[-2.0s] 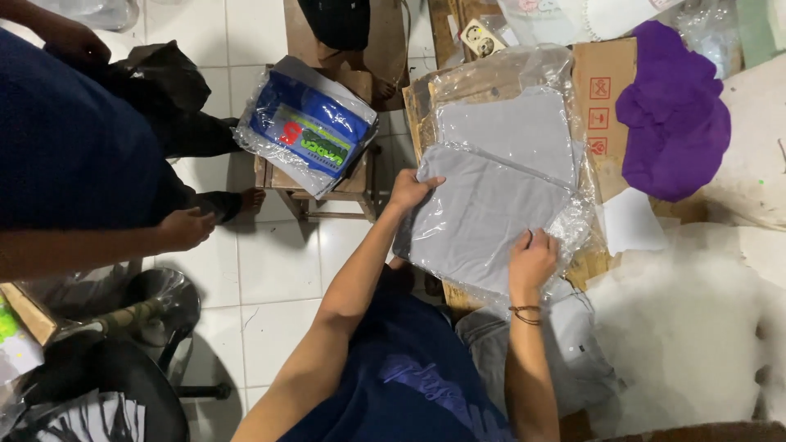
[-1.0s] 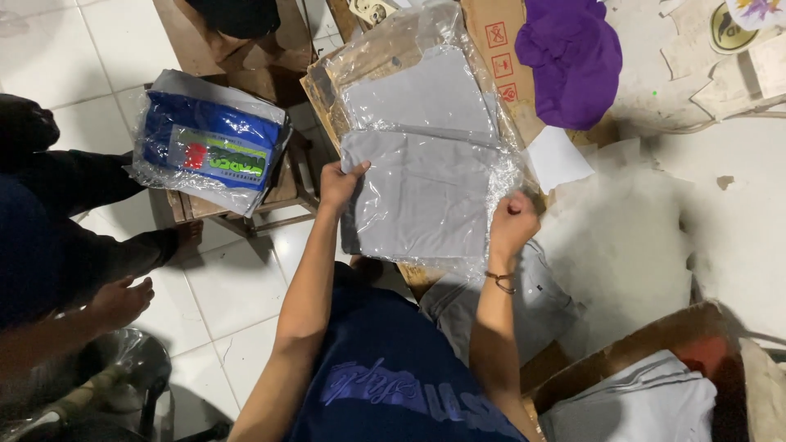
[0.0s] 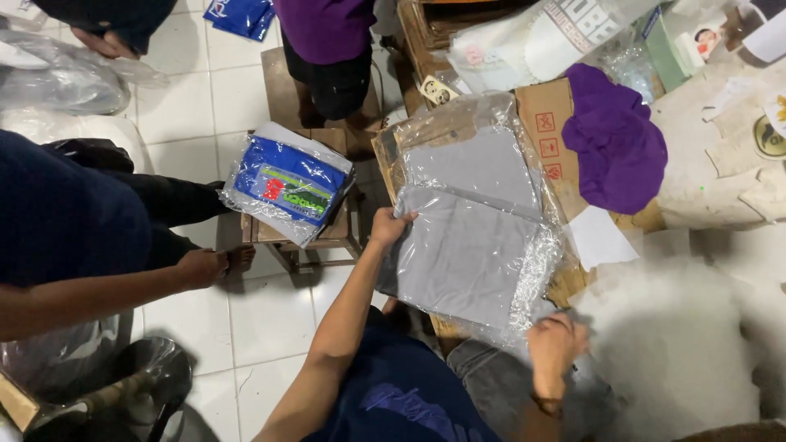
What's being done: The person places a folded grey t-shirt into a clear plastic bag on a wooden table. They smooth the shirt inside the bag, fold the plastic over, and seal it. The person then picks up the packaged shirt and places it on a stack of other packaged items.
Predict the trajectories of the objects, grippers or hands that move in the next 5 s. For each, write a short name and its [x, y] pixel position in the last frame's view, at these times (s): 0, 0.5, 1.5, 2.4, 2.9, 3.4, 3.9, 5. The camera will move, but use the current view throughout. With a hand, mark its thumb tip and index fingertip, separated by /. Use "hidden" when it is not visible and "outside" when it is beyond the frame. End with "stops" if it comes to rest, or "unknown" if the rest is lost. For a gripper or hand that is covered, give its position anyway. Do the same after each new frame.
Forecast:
folded grey t-shirt: [464, 255] [459, 253] [455, 256] [657, 335] [561, 378] stops
folded grey t-shirt: [473, 166] [473, 166] [473, 166] [473, 166] [473, 166] [487, 193] [689, 282] [448, 244]
stack of clear plastic bags: [534, 270] [539, 246] [544, 254] [457, 254] [435, 238] [392, 254] [466, 243] [538, 251]
left hand: [417, 214]/[407, 223] [417, 213]/[409, 220] [394, 197]/[401, 211] [411, 213]/[409, 210] [385, 201]/[370, 203] [345, 231]/[332, 230] [421, 200]/[408, 204] [421, 203]/[410, 208]
right hand: [546, 327]/[535, 328] [521, 276]/[523, 266] [496, 264]/[505, 266] [656, 417]/[663, 393] [504, 358]/[502, 354] [528, 246]/[534, 246] [709, 284]/[754, 284] [511, 265]/[511, 267]

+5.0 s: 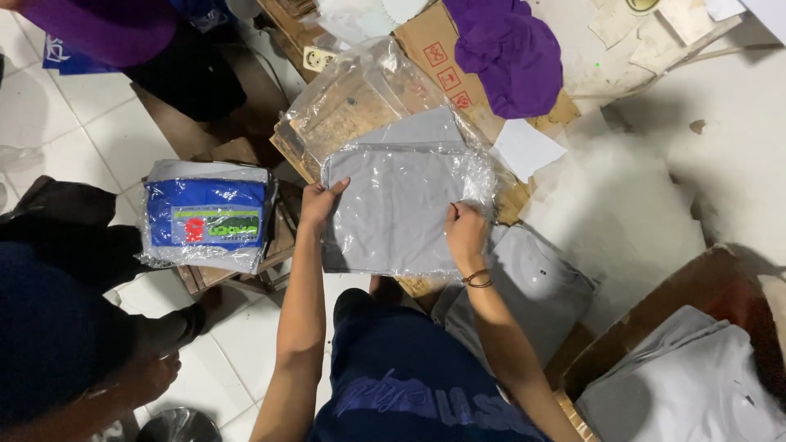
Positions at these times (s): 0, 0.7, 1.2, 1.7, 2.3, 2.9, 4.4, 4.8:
folded grey t-shirt: [395, 209] [403, 209] [397, 206] [396, 206] [397, 205] [398, 205] [699, 225] [543, 323]
stack of clear plastic bags: [473, 184] [480, 193] [468, 170] [476, 189] [477, 188] [474, 177] [407, 205] [409, 197]
left hand: [345, 183]/[337, 193] [348, 182]/[343, 190] [348, 183]/[343, 188] [348, 180]/[343, 186] [350, 177]/[343, 188] [343, 180]/[340, 188] [320, 171]/[323, 196] [326, 171]/[332, 191]
right hand: [453, 209]/[454, 210] [488, 203]/[489, 203] [467, 181]/[484, 164] [458, 231]/[441, 219] [479, 231]/[465, 227] [471, 201]/[466, 194] [692, 311]/[658, 288] [481, 372]/[480, 368]

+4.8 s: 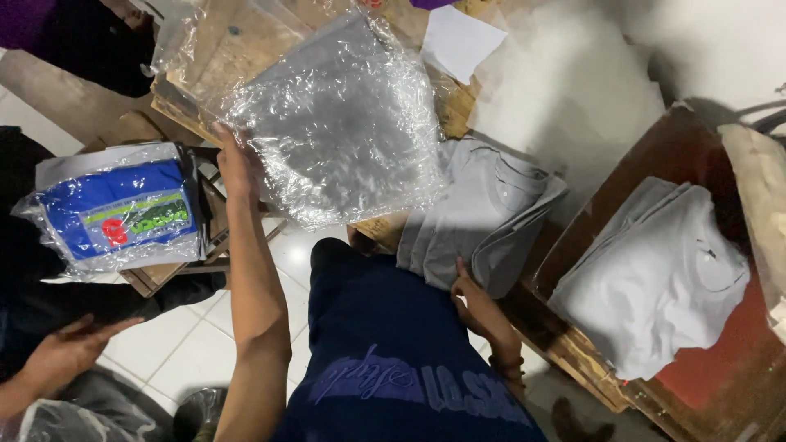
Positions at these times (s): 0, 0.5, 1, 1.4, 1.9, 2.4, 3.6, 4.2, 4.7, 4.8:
folded grey t-shirt: [332, 92] [332, 92] [352, 104] [472, 73] [361, 166] [318, 157] [328, 145] [337, 152] [334, 145] [337, 145]
stack of clear plastic bags: [338, 129] [285, 169] [243, 211] [289, 174] [289, 197] [393, 87] [406, 87] [410, 93] [410, 104] [407, 96]
left hand: [228, 123]/[248, 145] [216, 189]/[194, 197] [174, 234]/[165, 252] [225, 171]/[187, 175] [258, 141]/[244, 133] [265, 141]/[255, 139] [255, 132]/[262, 147] stops
right hand: [454, 293]/[454, 289] [448, 164]/[445, 156] [404, 131]/[416, 127] [509, 59]/[507, 19] [407, 89]/[381, 43] [382, 126]/[393, 118] [382, 131]/[389, 122] [421, 124]/[421, 125] [410, 69]/[442, 17] [407, 98]/[398, 64]

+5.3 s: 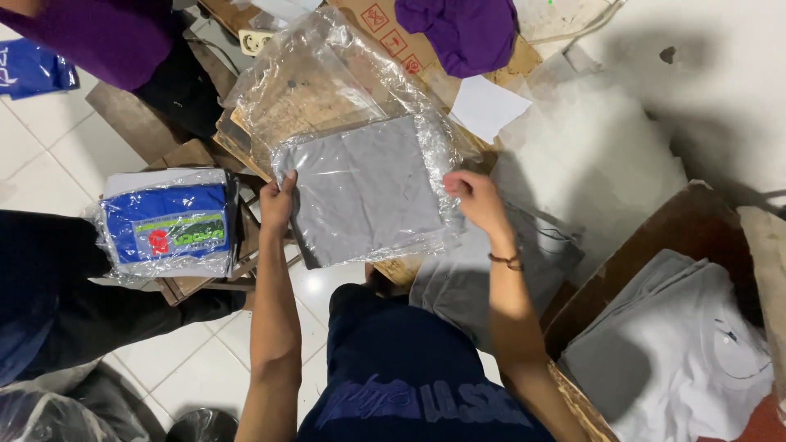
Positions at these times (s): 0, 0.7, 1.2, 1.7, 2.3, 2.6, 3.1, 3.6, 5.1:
folded grey t-shirt: [365, 190] [362, 196] [456, 188] [472, 168] [512, 282] [524, 287] stops
stack of clear plastic bags: [436, 160] [434, 146] [334, 200] [349, 201] [367, 194] [379, 196] [378, 205] [352, 276] [371, 261]
left hand: [293, 173]/[295, 189] [275, 183]/[287, 189] [275, 182]/[287, 199] [278, 177]/[292, 193] [312, 192]/[290, 200] [323, 188]/[313, 187] [318, 221]/[302, 216] [187, 310]/[274, 254] [327, 239]/[328, 200]
right hand: [456, 184]/[442, 181] [417, 176]/[430, 181] [568, 172]/[590, 172] [533, 163]/[541, 156] [504, 343]/[498, 344] [498, 356]/[496, 340] [419, 253]/[402, 245] [409, 275]/[409, 254] [398, 281]/[424, 270]

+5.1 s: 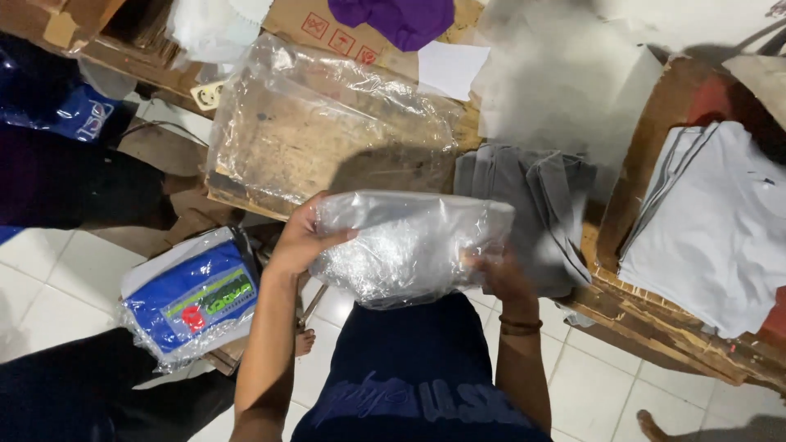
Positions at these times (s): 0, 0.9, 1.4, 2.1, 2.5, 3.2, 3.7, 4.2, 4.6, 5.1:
stack of clear plastic bags: [405, 246] [463, 174] [497, 160] [546, 209] [450, 215] [410, 165] [403, 163] [396, 205] [535, 143] [511, 176]
large clear plastic bag: [332, 129] [332, 129] [332, 129] [340, 122] [333, 119] [295, 188] [270, 290] [287, 298] [305, 207] [328, 138]
left hand: [356, 240]/[342, 203] [414, 148]/[410, 129] [458, 186]/[448, 176] [415, 176]/[415, 172] [408, 167]/[411, 160] [405, 242]/[409, 223] [374, 244]/[353, 223] [324, 243]/[327, 238] [277, 137]/[289, 122] [469, 172]/[474, 143]
right hand: [438, 253]/[456, 236] [529, 199]/[515, 193] [529, 192]/[521, 194] [569, 234]/[567, 232] [473, 200]/[475, 194] [436, 174]/[436, 174] [413, 206]/[417, 201] [423, 229]/[426, 220] [541, 177]/[535, 161] [515, 190]/[524, 178]

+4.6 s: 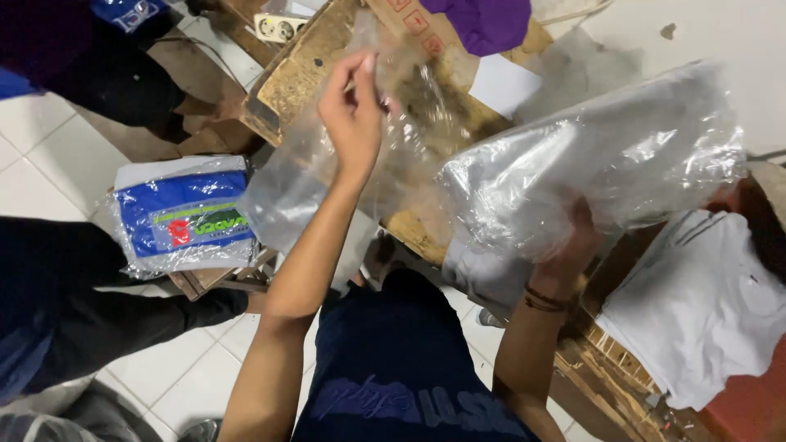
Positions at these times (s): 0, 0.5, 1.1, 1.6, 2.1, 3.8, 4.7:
stack of clear plastic bags: [583, 166] [546, 192] [486, 176] [458, 233] [444, 217] [600, 175] [464, 207]
large clear plastic bag: [350, 153] [392, 97] [392, 97] [392, 97] [392, 97] [382, 104] [387, 150]
left hand: [369, 67]/[383, 58] [517, 171]/[531, 146] [441, 185]/[444, 141] [448, 211]/[424, 178] [428, 200]/[416, 167] [504, 94]/[483, 95] [490, 170]/[496, 174]
right hand: [579, 198]/[576, 183] [540, 210]/[550, 202] [496, 204]/[510, 186] [487, 226]/[479, 214] [466, 216]/[506, 165] [620, 178]/[616, 170] [468, 212]/[470, 191]

